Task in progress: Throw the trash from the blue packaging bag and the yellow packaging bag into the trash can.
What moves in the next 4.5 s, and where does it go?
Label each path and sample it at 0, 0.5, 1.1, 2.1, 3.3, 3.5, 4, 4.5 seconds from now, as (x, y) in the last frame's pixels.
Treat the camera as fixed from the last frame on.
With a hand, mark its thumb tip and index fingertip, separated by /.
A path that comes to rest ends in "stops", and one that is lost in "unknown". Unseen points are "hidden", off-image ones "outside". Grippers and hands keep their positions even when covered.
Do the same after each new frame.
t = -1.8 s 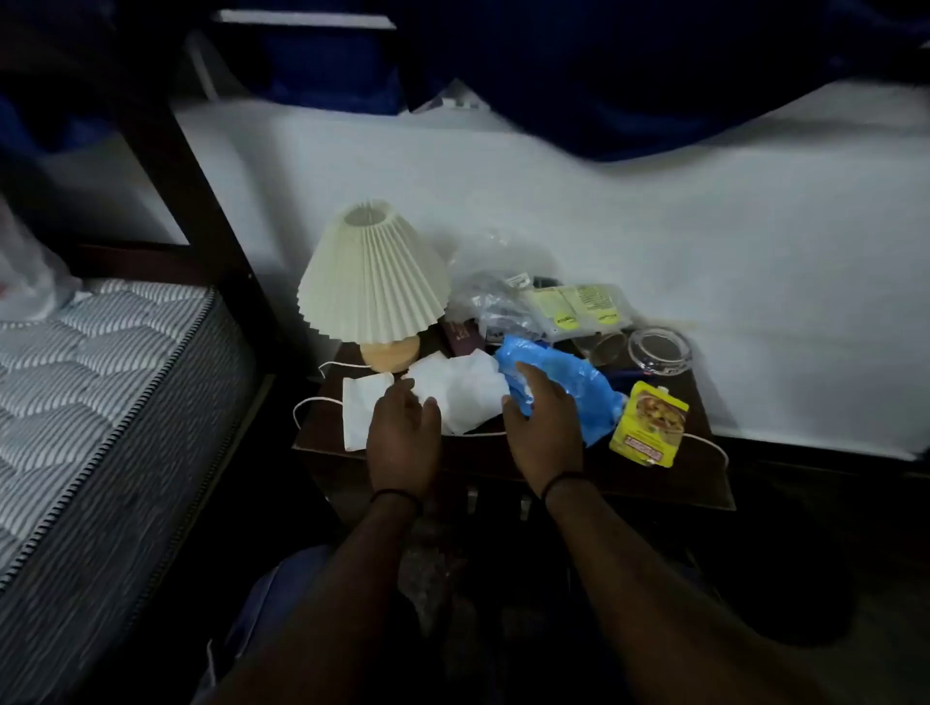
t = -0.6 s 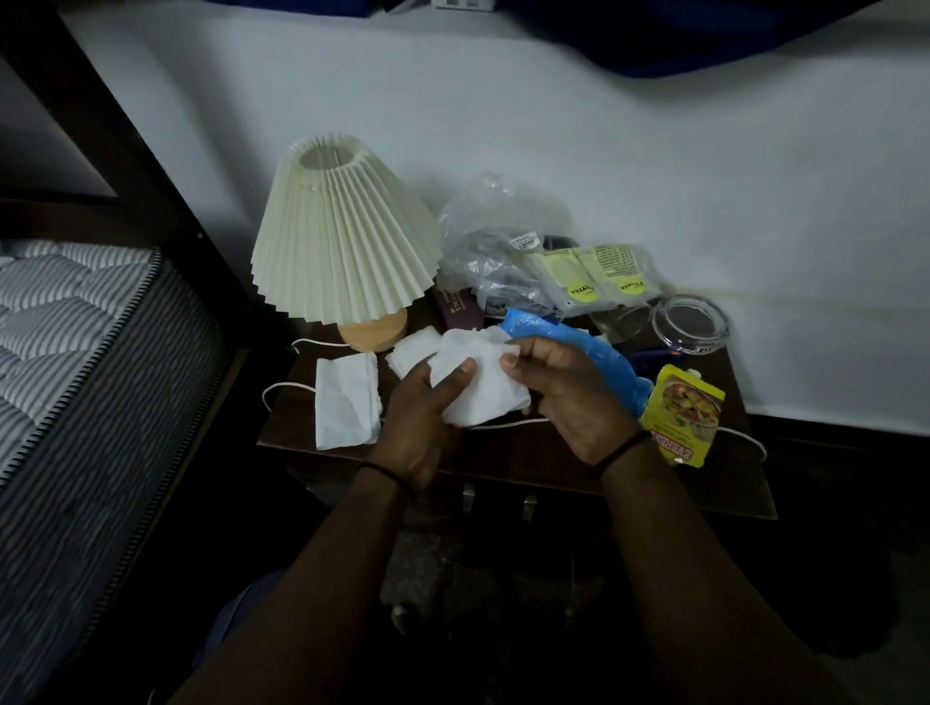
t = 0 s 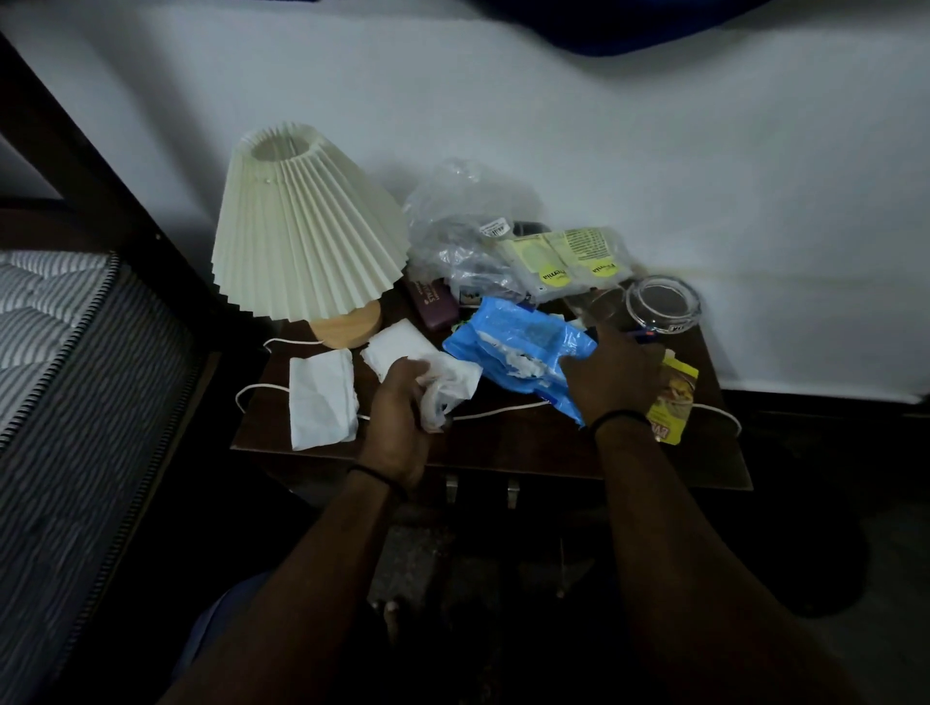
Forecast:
crumpled white tissue: (448, 388) (428, 379) (465, 419) (476, 400) (574, 370) (745, 357) (870, 482) (821, 529)
blue packaging bag: (523, 353) (521, 373) (515, 373) (524, 389) (606, 409) (821, 368) (927, 470) (772, 558)
left hand: (443, 375)/(443, 367) (458, 380)/(447, 372) (487, 374)/(488, 380) (502, 396)/(492, 353) (555, 345)/(566, 347) (720, 333)/(732, 335) (814, 449)/(809, 468) (799, 434)/(800, 448)
right hand: (567, 362)/(591, 340) (563, 351)/(575, 371) (551, 372)/(557, 372) (503, 379)/(498, 365) (583, 386)/(579, 339) (774, 368)/(774, 316) (917, 495)/(912, 459) (817, 493)/(816, 477)

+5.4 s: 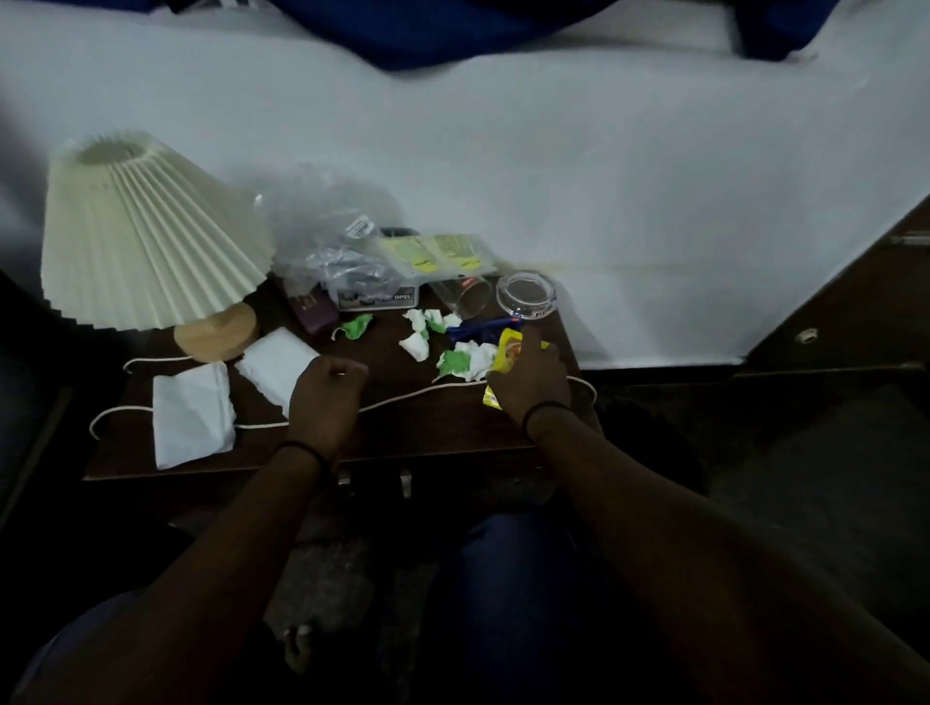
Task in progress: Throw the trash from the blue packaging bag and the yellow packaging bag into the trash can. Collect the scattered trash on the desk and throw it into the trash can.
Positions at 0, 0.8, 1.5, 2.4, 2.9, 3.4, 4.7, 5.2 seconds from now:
yellow spice packet: (507, 363) (449, 350) (384, 379) (379, 377) (368, 381) (466, 371) (632, 497) (632, 497)
white and green paper scrap: (466, 360) (466, 360) (467, 360) (415, 350) (389, 379) (443, 371) (599, 478) (599, 478)
left hand: (362, 367)/(365, 374) (390, 354)/(399, 369) (360, 353)/(354, 355) (355, 357)/(351, 351) (373, 397)/(370, 364) (440, 385)/(442, 369) (572, 370)/(586, 375) (370, 368)/(386, 366)
right hand: (491, 379)/(524, 333) (470, 339)/(462, 321) (455, 354)/(499, 337) (411, 354)/(405, 328) (386, 404)/(377, 359) (451, 384)/(450, 330) (660, 428)/(653, 431) (511, 358)/(500, 361)

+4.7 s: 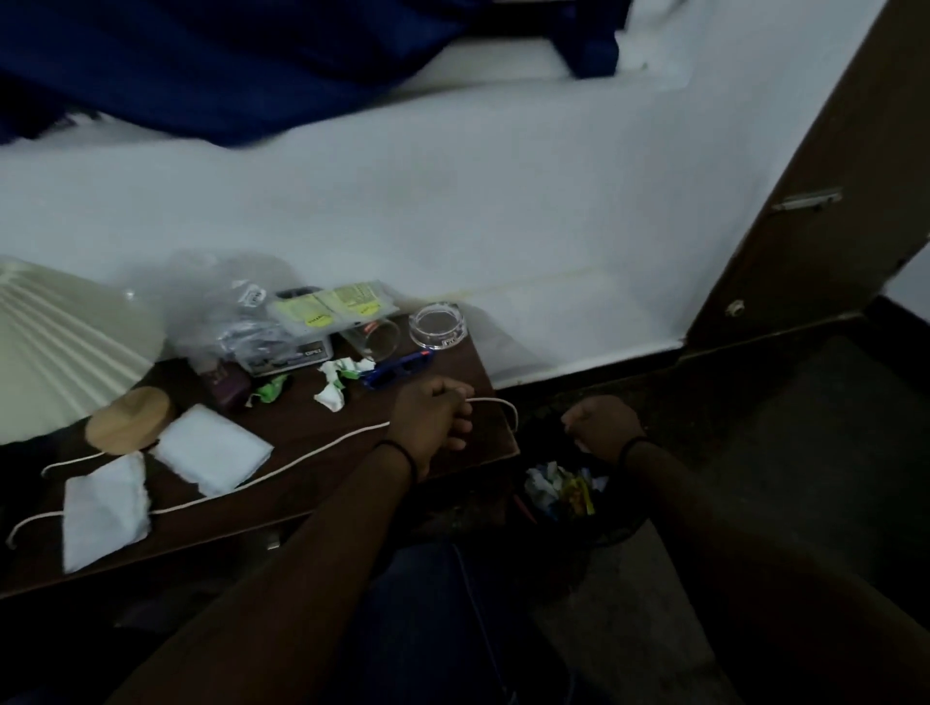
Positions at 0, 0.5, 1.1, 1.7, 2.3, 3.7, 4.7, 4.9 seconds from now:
white and green paper scrap: (340, 379) (340, 379) (333, 380) (313, 402) (232, 428) (281, 434) (556, 390) (579, 439)
small green scrap: (269, 390) (269, 390) (269, 390) (269, 390) (269, 390) (286, 433) hidden hidden
left hand: (460, 394)/(473, 396) (251, 432)/(265, 428) (233, 431)/(250, 426) (218, 430)/(235, 425) (204, 422)/(204, 413) (232, 443)/(250, 426) (547, 370)/(559, 382) (550, 389)/(556, 396)
right hand: (571, 430)/(567, 434) (382, 397)/(376, 401) (323, 398)/(316, 377) (300, 410)/(299, 403) (231, 399)/(224, 404) (260, 439)/(241, 416) (569, 389)/(572, 380) (592, 435)/(591, 420)

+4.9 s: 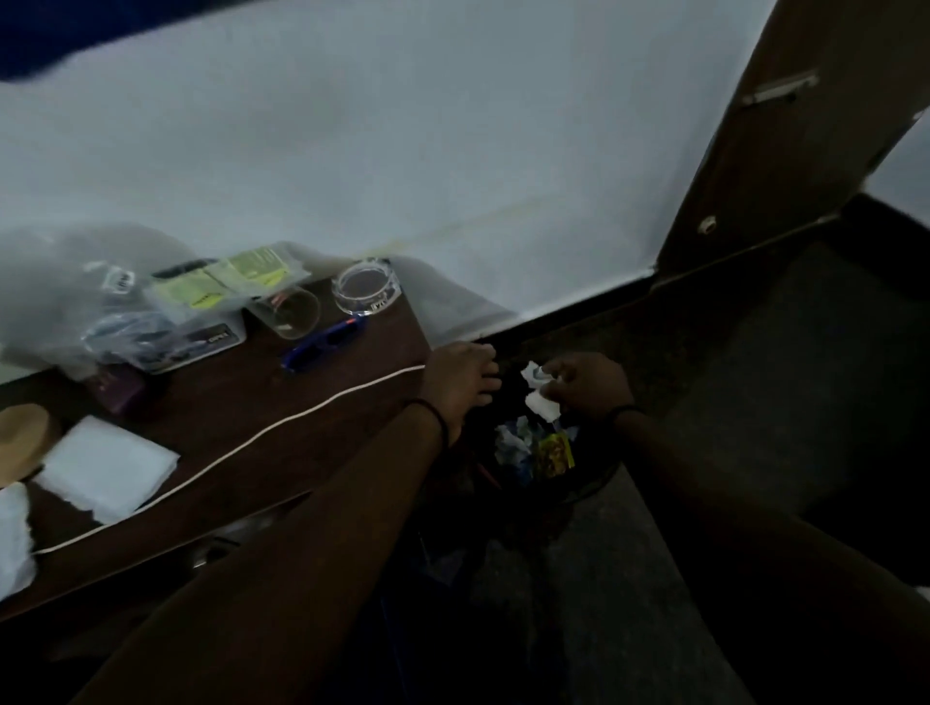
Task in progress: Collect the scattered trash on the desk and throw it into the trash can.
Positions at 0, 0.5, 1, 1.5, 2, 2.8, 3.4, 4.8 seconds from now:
white and green paper scrap: (541, 392) (513, 445) stops
clear pouch with yellow label: (227, 281) (227, 281) (227, 281) (227, 281) (213, 272) (114, 486) (141, 454) (134, 501)
left hand: (490, 349)/(497, 355) (389, 347)/(405, 349) (26, 453)/(54, 439) (51, 452)/(80, 441) (51, 461)/(76, 453) (131, 519)/(112, 452) (29, 476)/(45, 466) (100, 470)/(129, 478)
right hand: (547, 391)/(547, 374) (506, 365)/(504, 368) (247, 373)/(251, 381) (228, 355)/(203, 334) (229, 333)/(217, 295) (89, 477)/(132, 435) (202, 409)/(218, 397) (198, 460)/(137, 465)

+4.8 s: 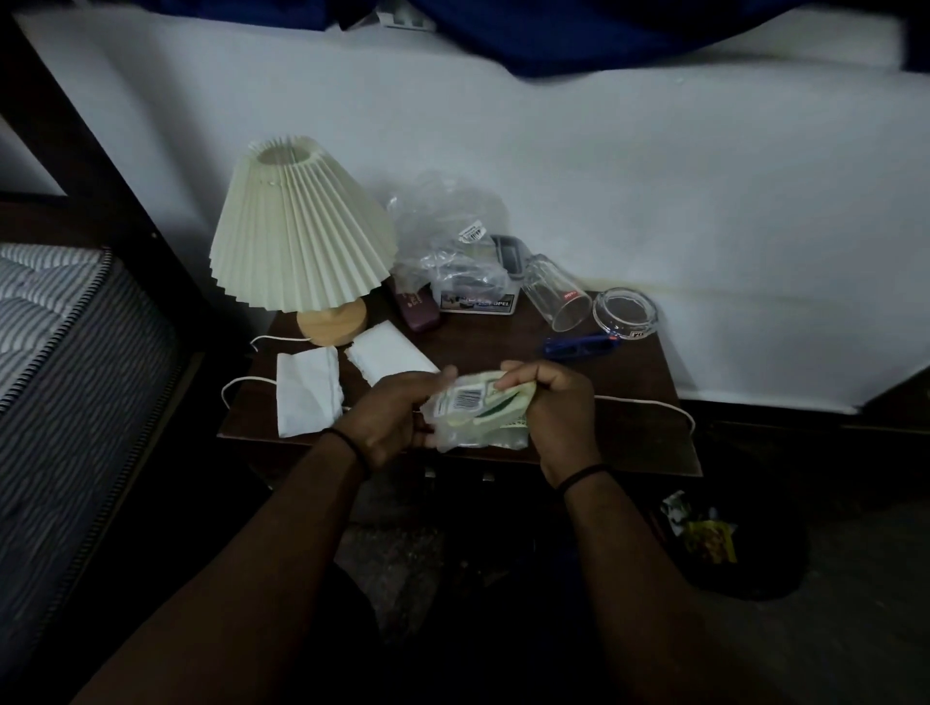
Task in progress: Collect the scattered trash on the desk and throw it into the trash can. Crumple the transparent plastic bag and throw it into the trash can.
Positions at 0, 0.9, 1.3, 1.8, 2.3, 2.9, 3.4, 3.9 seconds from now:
clear pouch with yellow label: (480, 411) (468, 406) (500, 411) (716, 365) (797, 451) (681, 510) stops
left hand: (457, 375)/(463, 390) (457, 402)/(444, 389) (500, 407)/(479, 399) (736, 353)/(719, 365) (738, 394)/(732, 412) (582, 375)/(606, 381) (307, 389)/(318, 389) (373, 353)/(383, 368)
right hand: (519, 402)/(497, 386) (506, 411)/(501, 383) (557, 413)/(526, 398) (763, 359)/(753, 363) (821, 468)/(838, 461) (729, 433)/(721, 424) (500, 380)/(494, 384) (470, 316)/(458, 300)

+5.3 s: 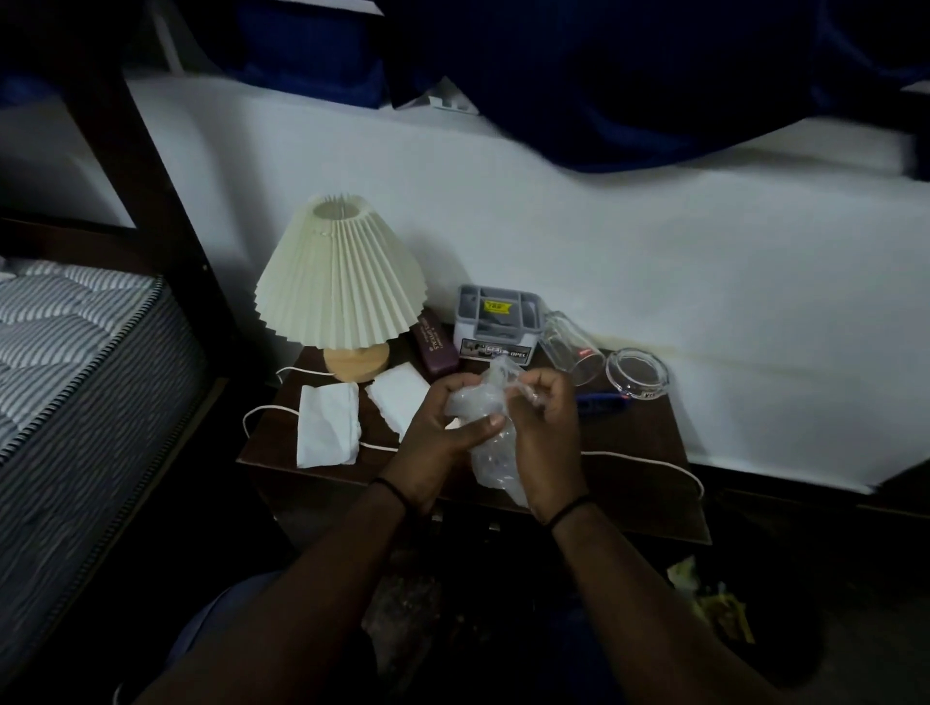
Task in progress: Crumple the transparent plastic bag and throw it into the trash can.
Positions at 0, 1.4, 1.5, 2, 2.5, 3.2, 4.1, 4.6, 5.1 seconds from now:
transparent plastic bag: (494, 424) (485, 418) (477, 418) (448, 411) (480, 435) (492, 452) (808, 481) (735, 537) (733, 569)
left hand: (503, 424)/(483, 387) (505, 402)/(480, 379) (489, 395)/(484, 389) (446, 393)/(450, 386) (475, 384)/(516, 407) (472, 429)/(486, 440) (722, 480)/(739, 498) (699, 472)/(703, 486) (640, 456)/(641, 470)
right hand: (510, 391)/(515, 385) (482, 422)/(482, 397) (472, 426)/(471, 401) (451, 437)/(484, 376) (482, 434)/(491, 409) (485, 471)/(492, 423) (838, 529)/(818, 464) (752, 576)/(770, 525) (756, 542)/(744, 520)

